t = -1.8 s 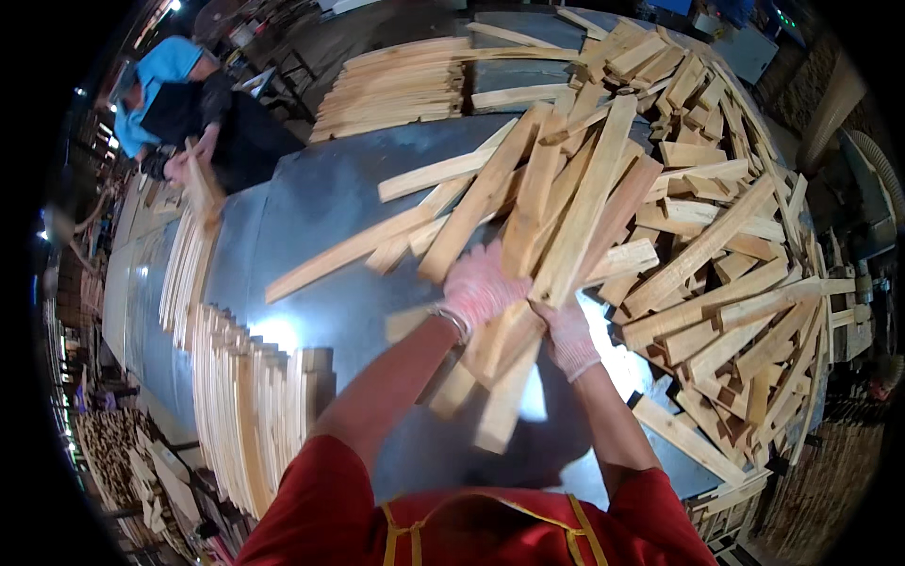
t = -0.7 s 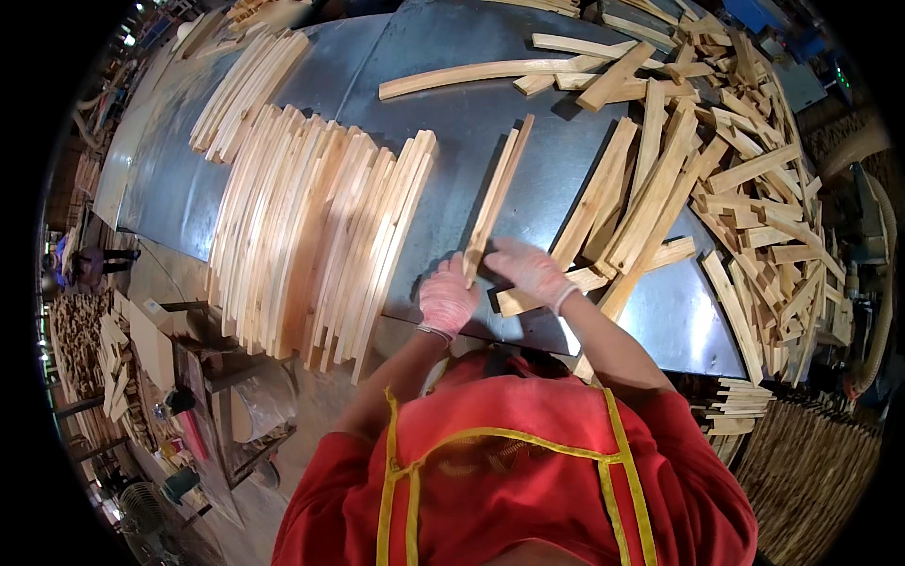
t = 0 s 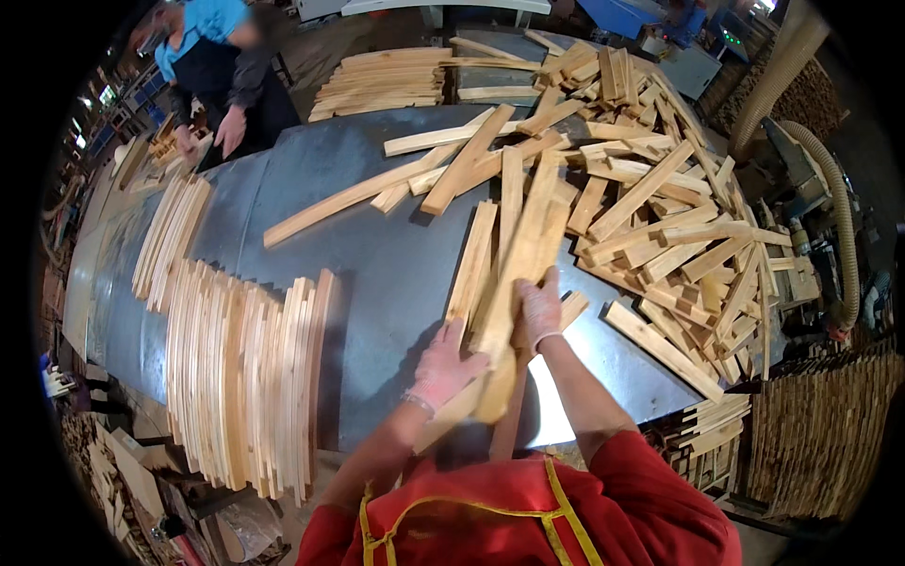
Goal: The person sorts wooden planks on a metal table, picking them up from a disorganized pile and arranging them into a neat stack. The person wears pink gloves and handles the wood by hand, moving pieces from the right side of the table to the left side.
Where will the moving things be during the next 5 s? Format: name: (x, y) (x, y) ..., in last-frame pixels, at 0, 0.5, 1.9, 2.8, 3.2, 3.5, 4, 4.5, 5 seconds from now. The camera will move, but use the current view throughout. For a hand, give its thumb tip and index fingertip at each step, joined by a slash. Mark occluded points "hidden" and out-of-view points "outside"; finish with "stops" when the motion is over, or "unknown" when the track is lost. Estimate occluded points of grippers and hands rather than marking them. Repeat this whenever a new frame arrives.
wide yellowish plank: (520, 280) (474, 328) (345, 352) hidden hidden hidden hidden hidden hidden
pair of pale planks: (471, 276) (410, 321) (324, 362) (315, 402) hidden hidden hidden hidden hidden
light flat plank: (509, 361) (509, 361) (509, 361) (509, 361) (509, 361) (506, 243) (402, 357) (376, 348) (392, 348)
long pale plank: hidden (504, 230) (504, 230) (395, 373) (365, 377) (376, 364) (376, 364) hidden hidden
yellow wooden plank: (529, 252) (529, 252) (529, 252) (483, 299) (372, 370) (372, 370) (372, 370) hidden hidden
left hand: (481, 358)/(451, 320) (406, 419)/(412, 401) (343, 434)/(327, 408) (380, 468)/(374, 445) (352, 499)/(347, 495) (350, 489)/(365, 487) (351, 471)/(370, 465) (354, 461)/(349, 446) (410, 468)/(373, 433)
right hand: (523, 281)/(543, 265) (463, 321)/(463, 298) (422, 330)/(428, 296) (460, 362)/(467, 338) (379, 369)/(395, 340) (481, 292)/(503, 268) (385, 440)/(397, 411) (388, 351)/(416, 330) (383, 398)/(403, 367)

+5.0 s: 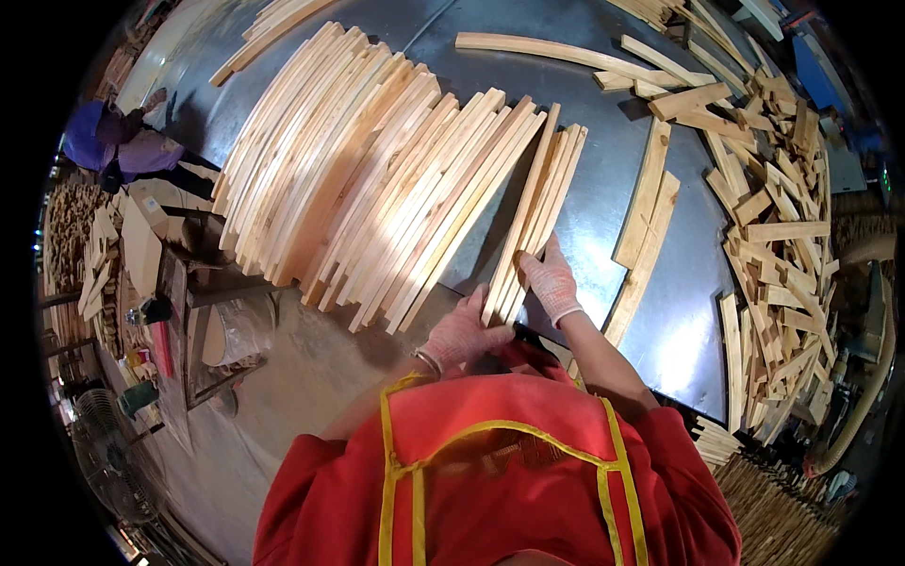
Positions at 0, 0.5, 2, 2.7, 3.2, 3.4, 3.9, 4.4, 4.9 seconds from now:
light flat plank: (530, 212) (477, 215) hidden hidden hidden hidden hidden hidden hidden
long tan plank: (639, 269) (639, 269) (642, 280) (495, 231) (491, 203) hidden hidden hidden hidden
cream wooden plank: (733, 361) (733, 361) (733, 361) (733, 361) (733, 361) (734, 362) (666, 251) (562, 190) (551, 208)
left hand: (508, 340)/(478, 285) (439, 333)/(428, 279) (303, 295)/(326, 304) (308, 267)/(292, 232) (465, 267)/(464, 221) (450, 258)/(459, 218) (637, 310)/(637, 278) (494, 253)/(496, 220) (616, 267)/(628, 228)
right hand: (521, 255)/(546, 235) (502, 247)/(521, 223) (630, 294)/(644, 284) (478, 253)/(503, 223) (525, 332)/(517, 298) (701, 326)/(707, 317) (716, 238)/(716, 226) (718, 300)/(732, 283) (799, 329)/(800, 336)

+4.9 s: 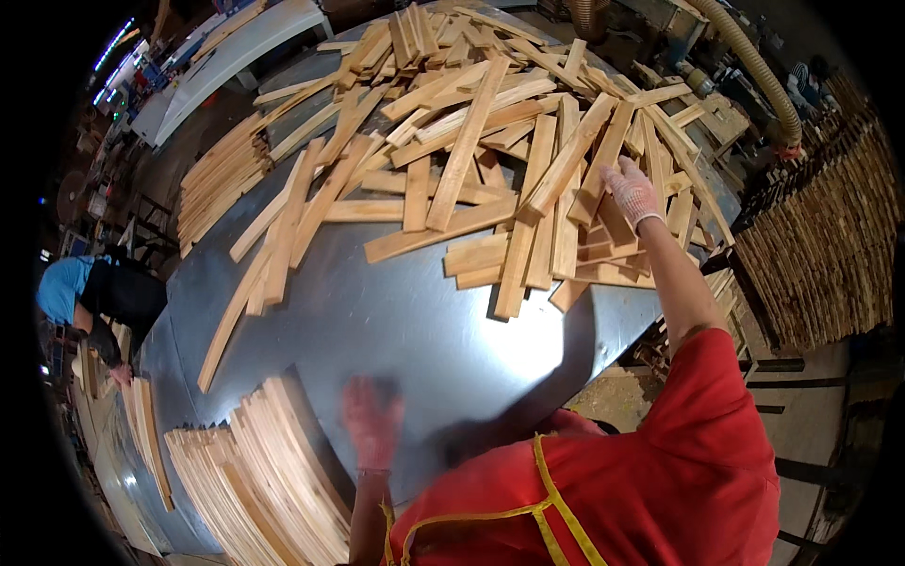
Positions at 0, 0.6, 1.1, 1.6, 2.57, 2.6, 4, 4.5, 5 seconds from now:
tan wooden plank: (526, 219) (521, 238) (380, 410) (314, 457) (313, 452) (313, 452) hidden hidden hidden
short thick plank: (567, 156) (556, 172) (422, 310) (422, 310) (422, 310) (422, 310) hidden hidden hidden
golden brown plank: (602, 161) (589, 170) (455, 286) (488, 257) (480, 256) (475, 257) hidden hidden hidden
long whitish plank: (567, 191) (548, 214) (415, 356) (415, 356) (415, 356) (415, 356) (330, 457) (341, 476) hidden
bunch of golden planks: hidden hidden (460, 353) (460, 353) (460, 353) (460, 353) (460, 353) (382, 428) (343, 459)
left hand: (397, 402)/(364, 377) (539, 255)/(512, 232) (417, 451)/(407, 439) (348, 491)/(315, 476) (367, 271)/(338, 259) (379, 298)/(349, 286) (367, 479)/(330, 473) (401, 477)/(368, 459) (382, 487)/(353, 483)
right hand: (596, 168)/(614, 160) (558, 201)/(584, 178) (468, 368)/(488, 319) (509, 318)/(513, 284) (484, 327)/(496, 294) (482, 329)/(493, 296) (429, 396)/(429, 360) (398, 412)/(392, 363) (375, 472)/(358, 444)

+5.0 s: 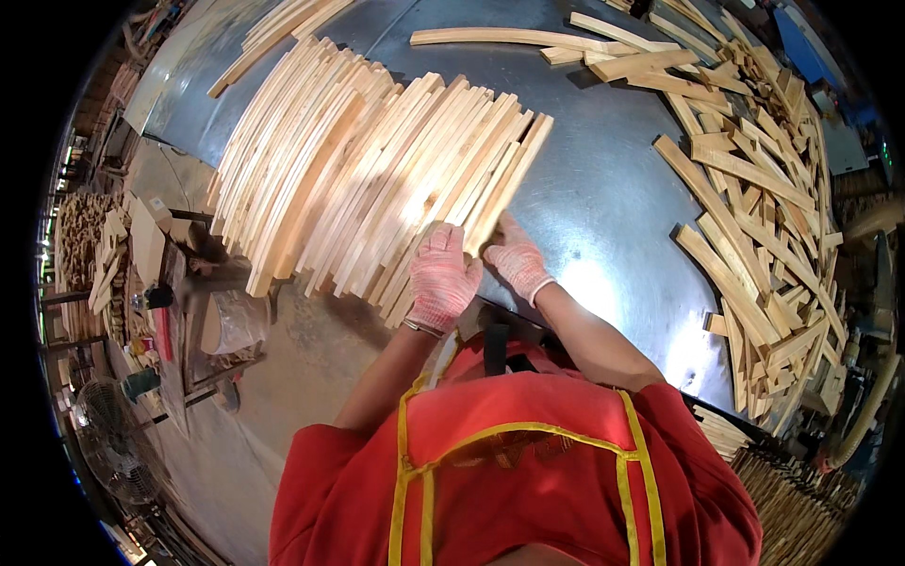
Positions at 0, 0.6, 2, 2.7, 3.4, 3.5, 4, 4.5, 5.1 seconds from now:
smooth tan plank: (727, 283) (701, 274) hidden hidden hidden hidden hidden hidden hidden
narrow tan plank: hidden hidden (506, 238) (509, 231) (491, 229) (491, 229) (501, 227) (487, 225) (480, 244)
left hand: (473, 268)/(455, 237) (538, 284)/(531, 238) (404, 333)/(411, 337) (464, 283)/(459, 245) (295, 252)/(286, 226) (292, 252)/(282, 223) (470, 296)/(459, 251) (478, 258)/(464, 222) (376, 138)/(367, 122)
right hand: (486, 251)/(493, 219) (676, 264)/(678, 244) (502, 230)/(504, 229) (502, 244)/(513, 232) (517, 221)/(525, 208) (534, 209)/(546, 198) (535, 128)/(543, 110) (525, 198)/(511, 176) (467, 232)/(500, 210)

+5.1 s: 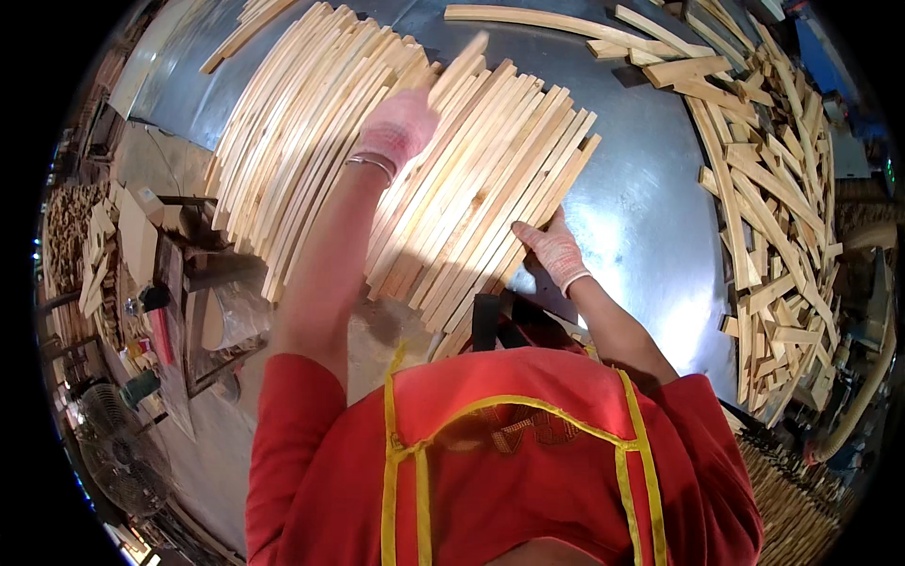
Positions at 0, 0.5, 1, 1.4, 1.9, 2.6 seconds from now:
narrow tan plank: (526, 238) (576, 226) (593, 236) (543, 205) (532, 206) hidden
left hand: (428, 114)/(415, 94) (511, 280)/(484, 215) (428, 236)/(422, 228) (338, 230)/(322, 198) (327, 202)/(307, 180) (289, 141)/(295, 127)
right hand: (515, 225)/(545, 203) (600, 193)/(598, 176) (603, 209)/(606, 202) (542, 204)/(561, 190) (390, 197)/(421, 166) (342, 177)/(380, 183)

